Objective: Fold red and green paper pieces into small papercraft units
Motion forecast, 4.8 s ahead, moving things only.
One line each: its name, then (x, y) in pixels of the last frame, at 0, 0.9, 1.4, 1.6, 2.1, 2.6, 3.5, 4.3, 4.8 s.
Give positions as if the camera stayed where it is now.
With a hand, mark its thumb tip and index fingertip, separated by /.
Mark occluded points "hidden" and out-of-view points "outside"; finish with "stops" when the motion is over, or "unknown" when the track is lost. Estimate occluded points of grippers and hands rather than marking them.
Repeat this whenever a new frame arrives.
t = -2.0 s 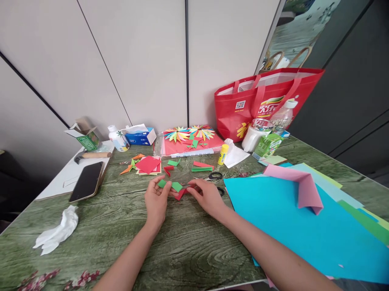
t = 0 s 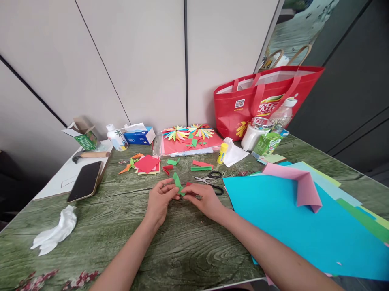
small folded green paper piece: (178, 184) (180, 184) (181, 184) (181, 185) (182, 187) (180, 187) (179, 184) (183, 193) (185, 185)
left hand: (180, 188)/(173, 180) (186, 192)/(184, 195) (186, 193)/(186, 197) (189, 194)/(188, 199) (191, 199)/(189, 204) (189, 196)/(188, 202) (184, 187)/(184, 190) (185, 190)/(181, 190) (188, 192)/(189, 192)
right hand: (185, 197)/(180, 195) (185, 193)/(189, 191) (185, 194)/(190, 191) (186, 192)/(189, 190) (189, 195)/(191, 191) (189, 193)/(189, 185) (186, 196)/(185, 193) stops

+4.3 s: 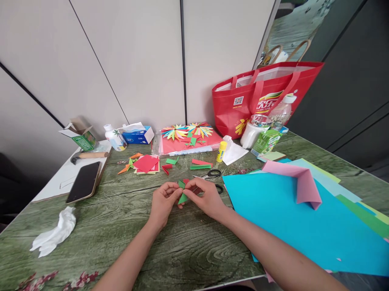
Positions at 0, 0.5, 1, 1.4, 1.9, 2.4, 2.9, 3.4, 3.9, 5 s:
small folded green paper piece: (182, 192) (184, 184) (183, 187) (184, 192) (185, 194) (186, 194) (187, 196) (190, 196) (191, 200) (188, 196)
left hand: (184, 190)/(180, 190) (187, 191)/(188, 191) (187, 191)/(187, 193) (187, 194)/(183, 200) (188, 194)/(185, 195) (187, 192)/(184, 193) (186, 192)/(183, 194) (186, 191)/(186, 194) (188, 193)/(186, 196) (187, 192)/(186, 193)
right hand: (185, 192)/(185, 192) (186, 191)/(186, 191) (186, 188)/(185, 183) (186, 190)/(189, 185) (186, 191)/(189, 193) (186, 189)/(187, 193) (187, 191)/(187, 194) (189, 189)/(189, 192) (188, 193)/(187, 197) (186, 191)/(184, 192)

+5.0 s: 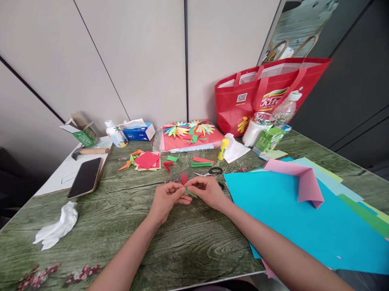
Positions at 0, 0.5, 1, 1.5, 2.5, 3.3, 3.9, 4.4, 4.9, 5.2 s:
small folded green paper piece: (190, 193) (190, 194) (191, 191) (190, 192) hidden (186, 189) (168, 178) (172, 183) stops
small folded red paper piece: (184, 179) (184, 179) (184, 179) (184, 179) (184, 179) (184, 179) (182, 183) (185, 184) (185, 188) (183, 188)
left hand: (189, 188)/(187, 189) (188, 189)/(186, 190) (189, 189)/(189, 191) (190, 191)/(188, 197) (190, 194)/(185, 201) (186, 186)/(184, 193) (167, 178)/(165, 183) (166, 177)/(166, 177) (185, 185)/(186, 186) (185, 187)/(185, 193)
right hand: (188, 188)/(185, 188) (187, 188)/(185, 187) (188, 185)/(188, 187) (189, 187)/(189, 191) (187, 189)/(188, 194) (184, 195)/(185, 186) (196, 194)/(183, 198) (191, 185)/(182, 184) (189, 186)/(190, 181) (189, 184)/(189, 180)

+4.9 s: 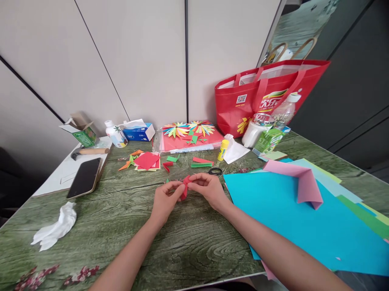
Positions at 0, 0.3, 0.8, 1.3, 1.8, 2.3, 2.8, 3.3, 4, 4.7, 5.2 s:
left hand: (185, 186)/(185, 187) (185, 187)/(185, 193) (186, 190)/(186, 196) (185, 187)/(182, 195) (185, 187)/(182, 195) (188, 190)/(188, 197) stops
right hand: (188, 186)/(189, 181) (189, 184)/(189, 180) (189, 190)/(190, 192) (186, 191)/(185, 192) (187, 188)/(185, 193) (189, 188)/(189, 189) (188, 188)/(188, 192) (187, 187)/(188, 193) (191, 187)/(186, 188) (189, 183)/(187, 189) (188, 188)/(188, 191)

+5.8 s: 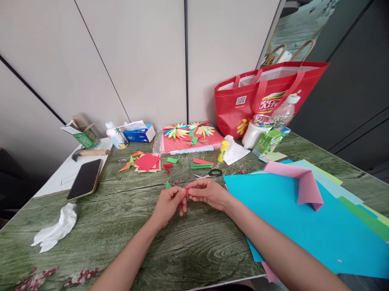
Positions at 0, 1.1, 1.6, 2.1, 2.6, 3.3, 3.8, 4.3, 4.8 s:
left hand: (188, 190)/(185, 203) (190, 193)/(186, 206) (188, 190)/(187, 203) (180, 185)/(182, 191) (185, 188)/(182, 190) (189, 191)/(188, 193) (186, 189)/(186, 194) (188, 191)/(187, 196) (189, 191)/(188, 197)
right hand: (190, 192)/(186, 189) (186, 190)/(190, 196) (186, 189)/(189, 194) (183, 197)/(186, 190) (186, 188)/(186, 190) (187, 190)/(188, 190) (188, 186)/(186, 190) (189, 187)/(189, 191) (189, 193)/(189, 193)

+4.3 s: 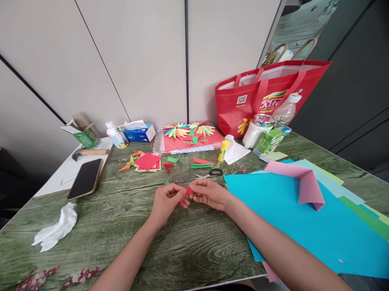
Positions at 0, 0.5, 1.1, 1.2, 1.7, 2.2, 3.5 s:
small folded red paper piece: (186, 193) (187, 195) (188, 194) (188, 195) (188, 195) (186, 193) (187, 201)
right hand: (190, 186)/(190, 190) (190, 193)/(190, 193) (189, 189)/(189, 194) (189, 190)/(189, 195) (189, 191)/(189, 193) (189, 189)/(188, 191) (192, 198)/(193, 191)

